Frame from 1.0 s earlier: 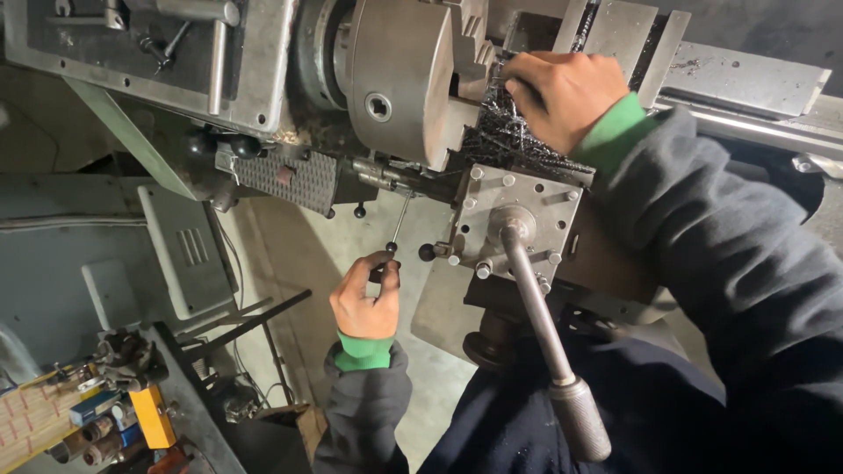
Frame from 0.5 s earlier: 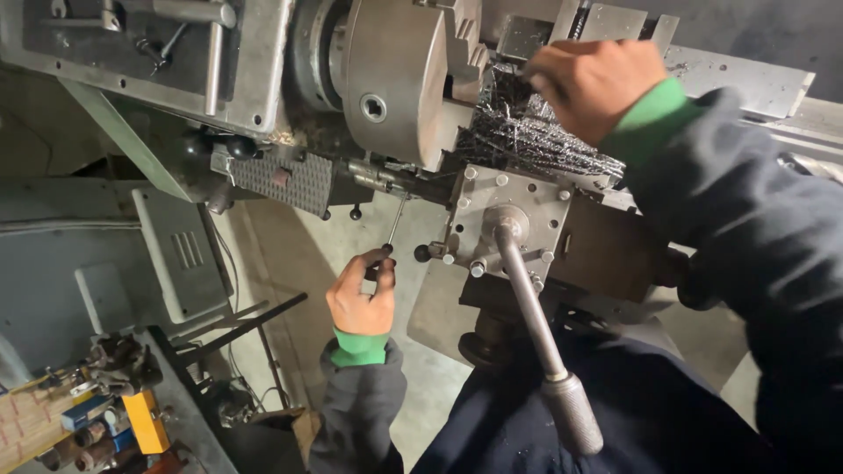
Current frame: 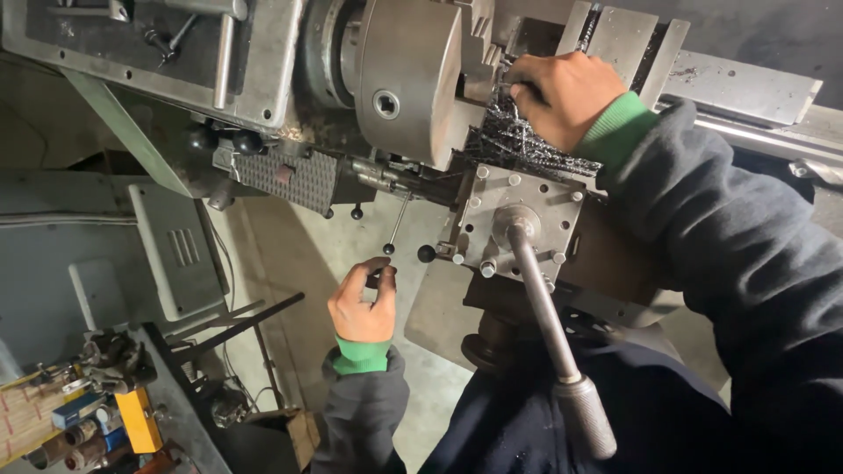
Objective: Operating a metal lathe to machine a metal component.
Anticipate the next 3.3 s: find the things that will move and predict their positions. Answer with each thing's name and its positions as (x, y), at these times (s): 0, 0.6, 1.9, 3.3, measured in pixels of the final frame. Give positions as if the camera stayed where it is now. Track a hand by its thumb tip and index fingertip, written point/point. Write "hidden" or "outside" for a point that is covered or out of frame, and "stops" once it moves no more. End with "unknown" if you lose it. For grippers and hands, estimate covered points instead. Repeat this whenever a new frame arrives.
left hand: (387, 269)/(385, 259) (391, 262)/(387, 251) (451, 116)/(445, 94) (619, 335)/(610, 320)
right hand: (518, 90)/(519, 76) (526, 81)/(521, 74) (735, 237)/(728, 221) outside

